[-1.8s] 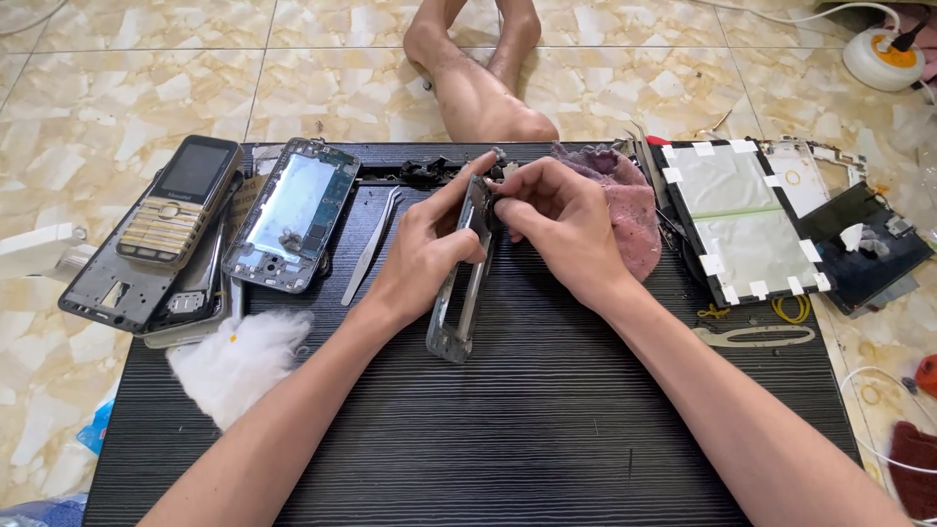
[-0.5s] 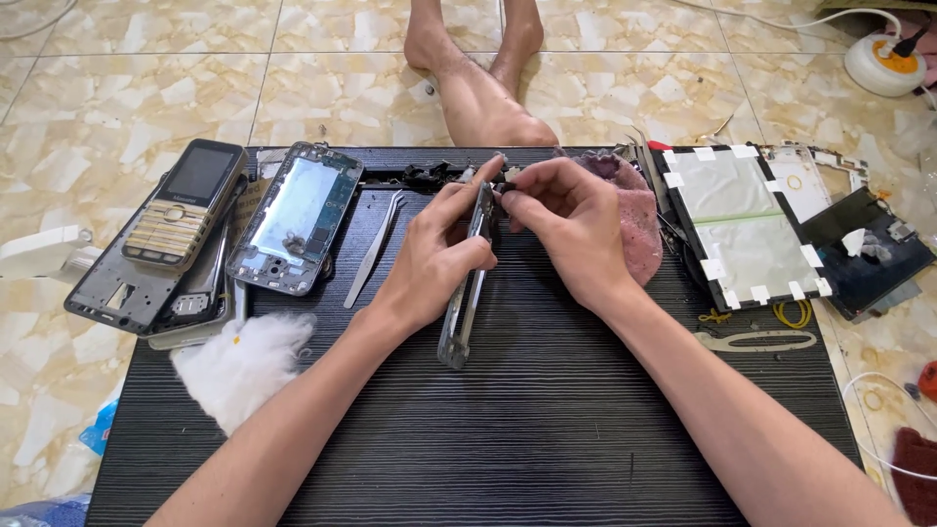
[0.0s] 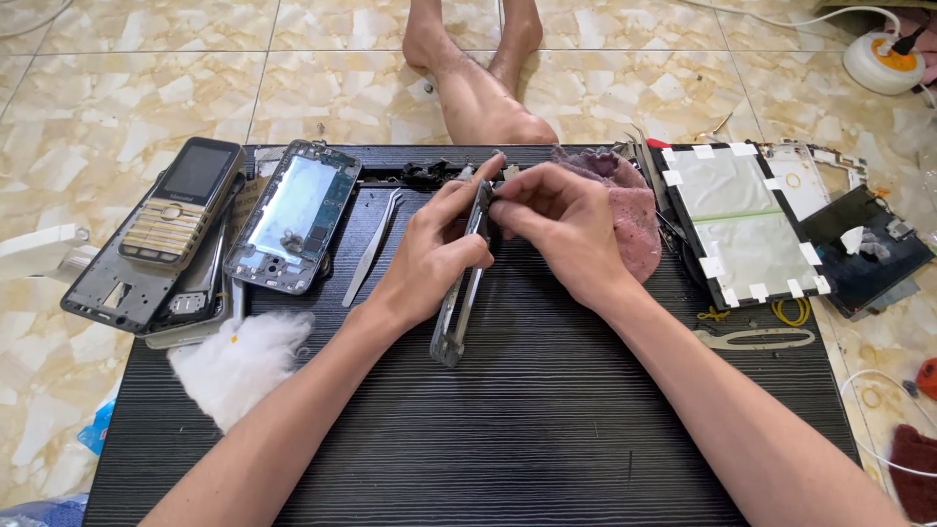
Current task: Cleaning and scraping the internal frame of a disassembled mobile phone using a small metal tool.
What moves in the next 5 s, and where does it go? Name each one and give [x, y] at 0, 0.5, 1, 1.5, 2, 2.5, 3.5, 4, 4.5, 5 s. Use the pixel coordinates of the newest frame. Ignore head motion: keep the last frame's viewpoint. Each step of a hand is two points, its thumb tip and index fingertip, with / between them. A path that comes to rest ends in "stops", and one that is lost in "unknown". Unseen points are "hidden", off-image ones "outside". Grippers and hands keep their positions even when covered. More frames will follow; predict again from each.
gray metal phone midframe: [463, 274] [461, 274] [455, 246] [456, 250] [450, 261] [461, 266] stops
small metal scraping blade: hidden hidden [508, 173] [506, 176] [503, 190] [507, 193] [501, 196] [506, 194] [520, 185] [510, 194]
left hand: [481, 263]/[501, 162] [481, 266]/[505, 161] [451, 215]/[467, 150] [466, 206]/[473, 150] [484, 238]/[499, 162] [494, 248]/[509, 164] [485, 248]/[505, 171] [486, 255]/[512, 167] stops
right hand: [497, 212]/[501, 195] [495, 219]/[502, 197] [506, 194]/[513, 177] [507, 196]/[516, 168] [502, 206]/[516, 183] [503, 210]/[520, 179] [501, 211]/[527, 186] [504, 213]/[531, 183] [521, 199]/[549, 177] [500, 213]/[531, 182]

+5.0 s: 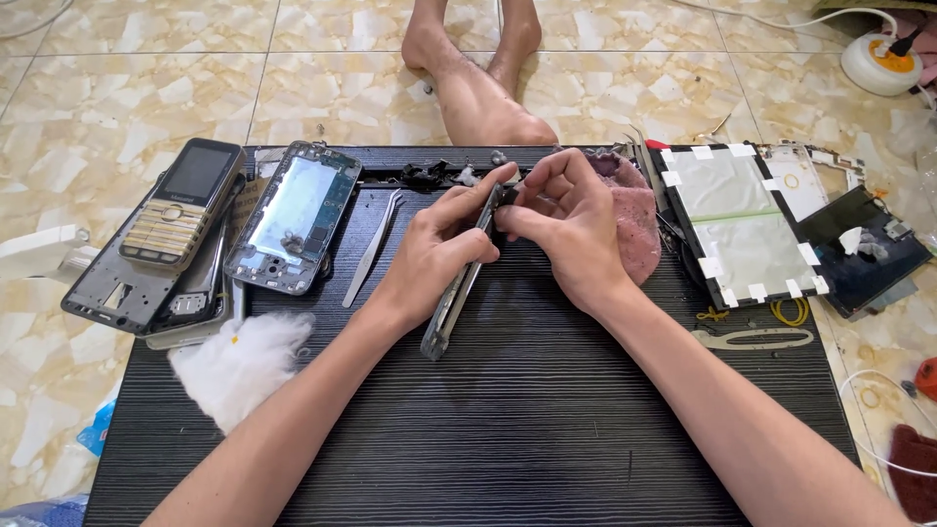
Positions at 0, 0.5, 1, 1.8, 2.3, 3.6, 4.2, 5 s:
gray metal phone midframe: [461, 271] [461, 273] [455, 271] [462, 277] [462, 276] [455, 257] [452, 248] [455, 249]
small metal scraping blade: [509, 195] [515, 189] [513, 189] [512, 192] [523, 184] [525, 177] [507, 180] [509, 188]
left hand: [487, 259]/[513, 168] [486, 259]/[511, 169] [483, 256]/[508, 166] [487, 262]/[510, 173] [488, 263]/[511, 172] [449, 225]/[476, 159] [452, 203]/[442, 155] [462, 202]/[454, 149]
right hand: [500, 214]/[530, 183] [507, 207]/[542, 178] [515, 195]/[544, 178] [504, 210]/[534, 180] [511, 203]/[552, 171] [518, 193]/[548, 162] [508, 195]/[526, 189] [510, 197]/[530, 190]

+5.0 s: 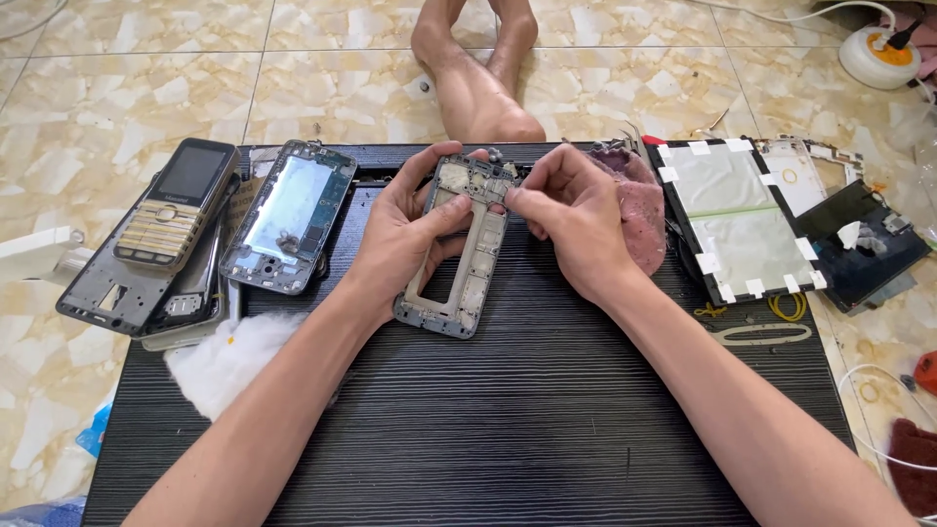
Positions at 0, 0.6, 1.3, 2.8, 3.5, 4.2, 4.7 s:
right hand: [511, 194]/[531, 187] [517, 185]/[538, 179] [511, 199]/[526, 215] [512, 179]/[519, 211] [517, 175]/[527, 205] [509, 187]/[517, 216] [512, 181]/[518, 210]

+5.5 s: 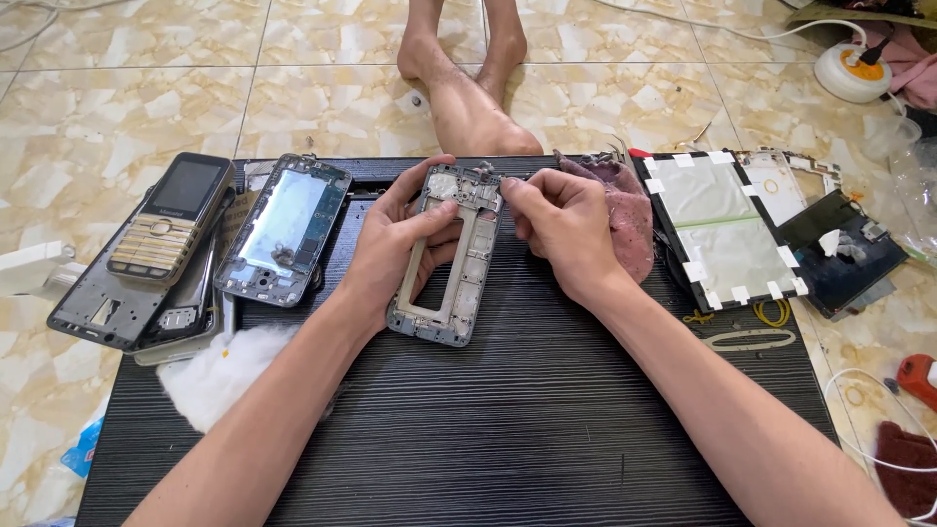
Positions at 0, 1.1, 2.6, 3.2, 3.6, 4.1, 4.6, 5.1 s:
small metal scraping blade: [498, 177] [499, 177] [496, 182] [498, 178] [490, 194] [496, 184] stops

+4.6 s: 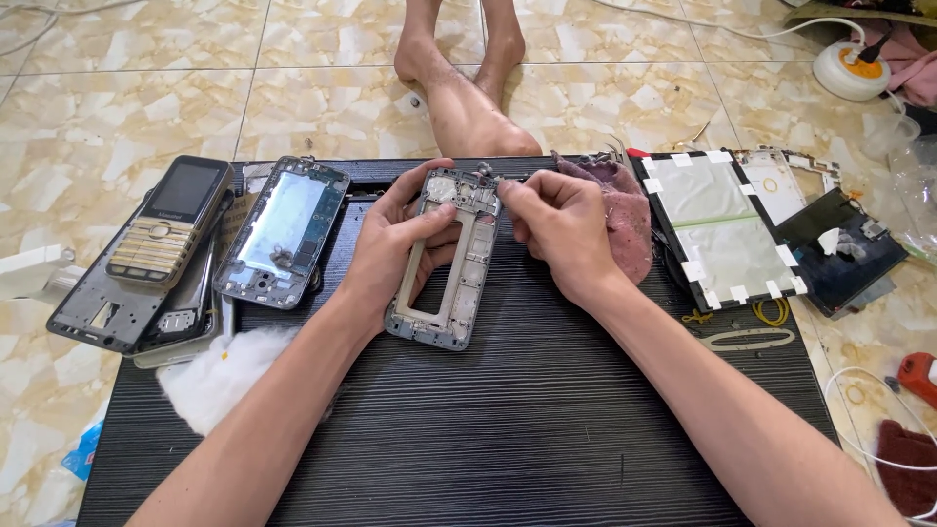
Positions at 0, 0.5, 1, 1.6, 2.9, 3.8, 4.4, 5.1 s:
small metal scraping blade: [495, 180] [494, 180] [493, 189] [497, 180] [481, 212] [478, 210] [482, 198] [484, 197]
left hand: [448, 206]/[448, 163] [449, 206]/[447, 160] [450, 206]/[448, 163] [448, 207]/[448, 163] [460, 207]/[447, 166] [469, 214]/[441, 166] [460, 203]/[440, 165] [459, 202]/[440, 165]
right hand: [505, 185]/[513, 215] [503, 185]/[512, 215] [501, 191]/[511, 220] [507, 183]/[516, 214] [489, 214]/[505, 239] [490, 209]/[499, 230] [493, 203]/[500, 227] [495, 193]/[503, 222]

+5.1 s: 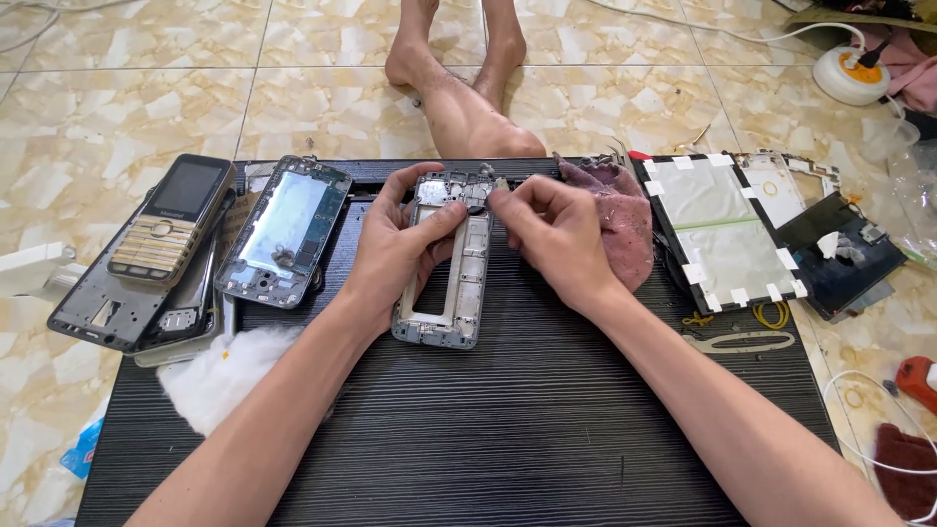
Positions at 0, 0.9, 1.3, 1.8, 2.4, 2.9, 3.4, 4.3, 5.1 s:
gray metal phone midframe: [442, 259] [443, 258] [441, 260] [444, 259] [447, 257] [447, 250] [437, 230] [461, 218] [467, 208]
left hand: [461, 202]/[441, 166] [456, 201]/[438, 166] [458, 203]/[442, 167] [461, 200]/[444, 164] [458, 201]/[442, 165] [456, 198]/[432, 162] [420, 179]/[391, 163] [451, 235]/[453, 200] [450, 238]/[467, 201]
right hand: [497, 194]/[503, 223] [487, 208]/[501, 235] [487, 211]/[499, 236] [489, 217]/[501, 238] [497, 210]/[509, 234] [488, 216]/[503, 238] [490, 212]/[503, 208] [496, 196]/[508, 193] [492, 208]/[489, 204]

